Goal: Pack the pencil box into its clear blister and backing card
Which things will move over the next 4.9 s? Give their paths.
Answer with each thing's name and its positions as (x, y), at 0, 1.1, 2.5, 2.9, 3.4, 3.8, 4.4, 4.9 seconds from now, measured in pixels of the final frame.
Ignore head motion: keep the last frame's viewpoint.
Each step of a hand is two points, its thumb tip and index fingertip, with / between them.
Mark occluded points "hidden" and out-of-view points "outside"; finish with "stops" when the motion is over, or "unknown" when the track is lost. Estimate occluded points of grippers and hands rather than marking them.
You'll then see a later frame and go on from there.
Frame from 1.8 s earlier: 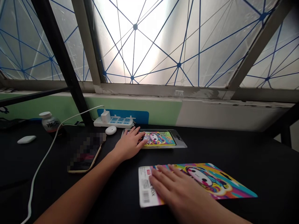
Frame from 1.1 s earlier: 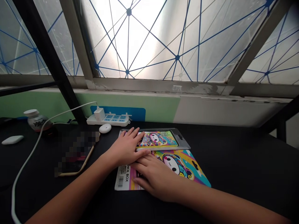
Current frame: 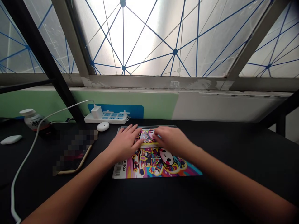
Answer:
colorful green pencil box: (149, 137) (150, 131) (159, 173) (163, 169) (157, 169) (154, 167) (156, 172) (157, 167)
left hand: (143, 140)/(142, 129) (137, 135)/(136, 125) (130, 181)/(126, 151) (129, 171)/(132, 167) (129, 179)/(124, 146) (129, 182)/(123, 141) (125, 179)/(127, 151) (114, 162)/(124, 147)
right hand: (152, 138)/(155, 140) (170, 133)/(168, 127) (198, 171)/(186, 158) (192, 160)/(188, 150) (176, 157)/(175, 153) (150, 152)/(154, 153) outside/(174, 184) (194, 171)/(186, 158)

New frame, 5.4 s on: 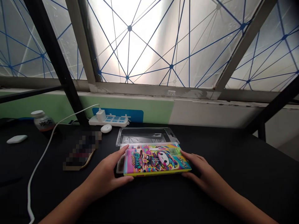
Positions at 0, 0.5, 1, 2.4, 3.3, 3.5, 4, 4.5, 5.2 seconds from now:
colorful green pencil box: (156, 161) (146, 130) (148, 136) (138, 135) (139, 144) (139, 145) (138, 144) (150, 150) (140, 148)
clear plastic blister: (147, 136) (147, 136) (147, 136) (141, 136) (142, 145) (142, 146) (142, 145) (153, 149) (139, 149)
printed cartoon backing card: (152, 158) (152, 158) (152, 158) (167, 171) (192, 154) (192, 154) (194, 150) (189, 156) (174, 151)
left hand: (129, 176)/(129, 145) (135, 129)/(126, 118) (134, 138)/(128, 129) (143, 133)/(140, 131) (149, 145)/(149, 136) (150, 145)/(149, 135) (149, 145)/(148, 135) (156, 138)/(157, 135) (136, 123)/(141, 126)
right hand: (186, 172)/(181, 151) (167, 136)/(167, 125) (164, 144)/(164, 134) (165, 149)/(173, 150) (177, 142)/(180, 145) (179, 141)/(182, 144) (180, 138)/(183, 141) (173, 140)/(175, 144) (159, 141)/(160, 138)

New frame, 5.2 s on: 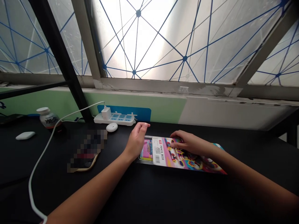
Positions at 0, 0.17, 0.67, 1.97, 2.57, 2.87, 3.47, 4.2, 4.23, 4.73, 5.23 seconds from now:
colorful green pencil box: (149, 151) hidden hidden (164, 148) (168, 143) (168, 147) (161, 147) (152, 146) (152, 146) (154, 143) (148, 139)
clear plastic blister: (149, 153) hidden hidden (165, 149) (169, 143) (168, 146) (161, 147) (152, 147) (152, 147) (155, 145) (150, 139)
printed cartoon backing card: (188, 155) (171, 153) (173, 150) (167, 153) (170, 138) (168, 141) (172, 149) (196, 152) (198, 152) (203, 154) hidden
left hand: (145, 123)/(151, 126) (148, 125)/(150, 126) (157, 140)/(153, 134) (163, 156)/(160, 136) (161, 146)/(160, 127) (160, 150)/(161, 144) (171, 162)/(160, 135) (174, 163)/(164, 137) (174, 163)/(164, 137) (159, 148)/(152, 134) (151, 141)/(145, 129)
right hand: (170, 143)/(170, 139) (152, 141)/(154, 138) (183, 142)/(185, 139) (181, 159)/(177, 143) (183, 156)/(183, 131) (182, 154)/(179, 146) (171, 168)/(162, 148) (173, 174)/(165, 144) (173, 174)/(165, 145) (190, 167)/(177, 147) unknown

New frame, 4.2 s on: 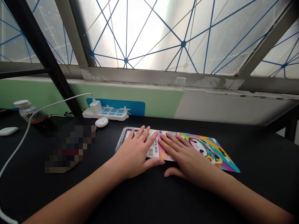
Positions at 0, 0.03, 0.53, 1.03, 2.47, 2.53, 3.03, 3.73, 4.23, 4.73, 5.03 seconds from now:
colorful green pencil box: (143, 143) (142, 143) (145, 140) (139, 135) (146, 134) (146, 134) (148, 134) (151, 133) (158, 169) (159, 172) (159, 180)
clear plastic blister: (143, 144) (142, 144) (145, 143) (141, 136) (150, 136) stops
printed cartoon backing card: (190, 150) (192, 150) (198, 151) hidden (155, 164) stops
left hand: (165, 162)/(157, 133) (165, 162)/(157, 133) (149, 145)/(144, 129) (141, 137)/(137, 124) (154, 167)/(150, 131) (154, 169)/(150, 131) (151, 166)/(151, 131) (139, 136)/(137, 119) (130, 171)/(140, 159) (127, 184)/(128, 144) (126, 189)/(120, 137)
right hand: (164, 173)/(157, 141) (164, 173)/(157, 141) (183, 166)/(170, 144) unknown

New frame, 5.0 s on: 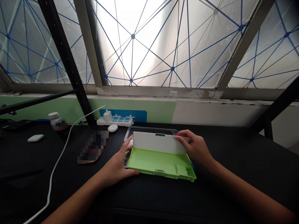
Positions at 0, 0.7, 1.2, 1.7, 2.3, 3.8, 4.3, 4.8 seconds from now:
colorful green pencil box: (160, 162) (161, 156) (156, 154) (155, 154) (156, 154) (154, 124) (151, 132) (152, 133)
left hand: (138, 171)/(131, 136) (138, 160)/(140, 153) (136, 155)/(136, 144) (137, 163)/(129, 137) (131, 151)/(131, 140) (141, 123)/(133, 115) (140, 129)/(134, 123) (150, 136)/(148, 127)
right hand: (178, 136)/(177, 137) (185, 153)/(179, 144) (160, 156)/(162, 144) (152, 152)/(155, 146) (159, 155)/(159, 146) (172, 132)/(173, 122) (166, 137)/(165, 133) (154, 177)/(146, 152)

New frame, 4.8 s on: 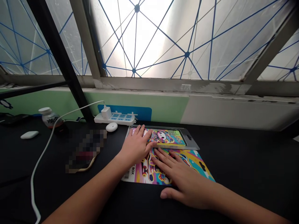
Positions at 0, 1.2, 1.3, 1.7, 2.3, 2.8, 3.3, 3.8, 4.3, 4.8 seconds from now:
colorful green pencil box: (158, 137) (147, 146) (147, 146) (147, 148) (152, 154) (162, 158) (145, 155) (158, 149) (170, 143) (166, 151)
clear plastic blister: (161, 138) (150, 148) (150, 148) (153, 151) (158, 156) (166, 162) (140, 158) (159, 150) (177, 143) (172, 152)
printed cartoon backing card: (166, 166) (213, 159) (212, 158) (217, 162) (213, 167) (214, 171) (191, 165) (174, 160) (171, 137) (167, 159)
left hand: (155, 141)/(152, 129) (151, 144)/(147, 139) (151, 145)/(149, 135) (152, 147)/(153, 139) (160, 155)/(161, 143) (145, 127)/(148, 130) (136, 124)/(147, 129) (151, 143)/(150, 136) (151, 143)/(146, 142) (156, 161)/(152, 144)
right hand: (161, 202)/(150, 163) (194, 142)/(201, 148) (190, 141)/(193, 143) (190, 145)/(192, 148) (182, 144)/(183, 147) (189, 154)/(183, 148) (166, 154)/(165, 142) (167, 149)/(167, 139) (193, 152)/(199, 152) (193, 167)/(177, 151)

